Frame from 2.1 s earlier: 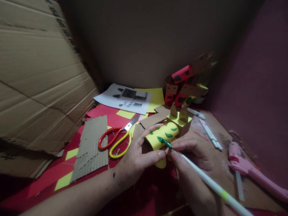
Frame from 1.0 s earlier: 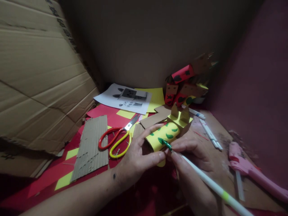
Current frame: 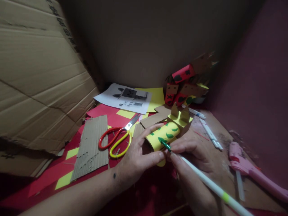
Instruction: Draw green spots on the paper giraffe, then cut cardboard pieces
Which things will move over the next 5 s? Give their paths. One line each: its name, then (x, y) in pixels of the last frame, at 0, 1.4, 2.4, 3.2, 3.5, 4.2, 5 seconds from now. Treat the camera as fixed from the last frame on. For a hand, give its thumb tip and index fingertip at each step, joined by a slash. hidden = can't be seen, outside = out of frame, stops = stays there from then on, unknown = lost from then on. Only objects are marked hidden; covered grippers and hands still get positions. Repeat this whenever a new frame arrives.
yellow paper giraffe with green spots: (169, 132) (169, 131) (169, 131) (159, 120) (161, 122) (159, 119) (170, 130)
white marker with green tip: (207, 180) (212, 180) (217, 181) (212, 169) (208, 168) (219, 175) (215, 184)
left hand: (167, 155)/(165, 126) (166, 155)/(163, 125) (162, 149)/(165, 119) (159, 141)/(155, 114) (153, 146)/(156, 115) (159, 140)/(157, 117) (170, 151)/(164, 117)
right hand: (171, 153)/(174, 153) (174, 155)/(178, 154) (180, 155)/(182, 152) (185, 155)/(186, 153) (187, 156)/(187, 153) (187, 154)/(190, 155) (174, 153)/(178, 152)

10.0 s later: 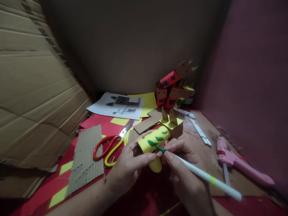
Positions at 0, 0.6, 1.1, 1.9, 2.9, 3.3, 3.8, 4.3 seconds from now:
left hand: (159, 155)/(153, 124) (157, 155)/(152, 124) (159, 156)/(155, 126) (158, 155)/(153, 125) (159, 156)/(156, 128) (159, 155)/(153, 124) (159, 156)/(154, 125) (158, 156)/(157, 128)

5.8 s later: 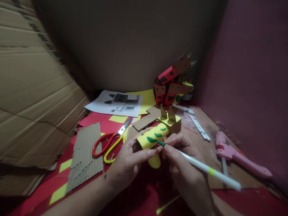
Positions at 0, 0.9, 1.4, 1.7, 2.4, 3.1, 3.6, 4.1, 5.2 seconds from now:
white marker with green tip: (197, 164) (198, 164) (200, 164) (199, 164) (199, 164) (200, 163) (201, 166) (199, 174) (196, 173)
left hand: (159, 151)/(159, 128) (158, 151)/(158, 128) (158, 152)/(159, 128) (158, 152)/(158, 128) (158, 152)/(159, 128) (159, 151)/(160, 128) (159, 153)/(158, 127) (157, 154)/(151, 124) (160, 156)/(153, 126)
right hand: (166, 146)/(169, 146) (167, 146)/(170, 147) (168, 146)/(171, 147) (168, 146)/(170, 148) (169, 147)/(170, 148) (170, 145)/(171, 147) (169, 147)/(172, 146) (166, 154)/(169, 152) (162, 151)/(165, 150)

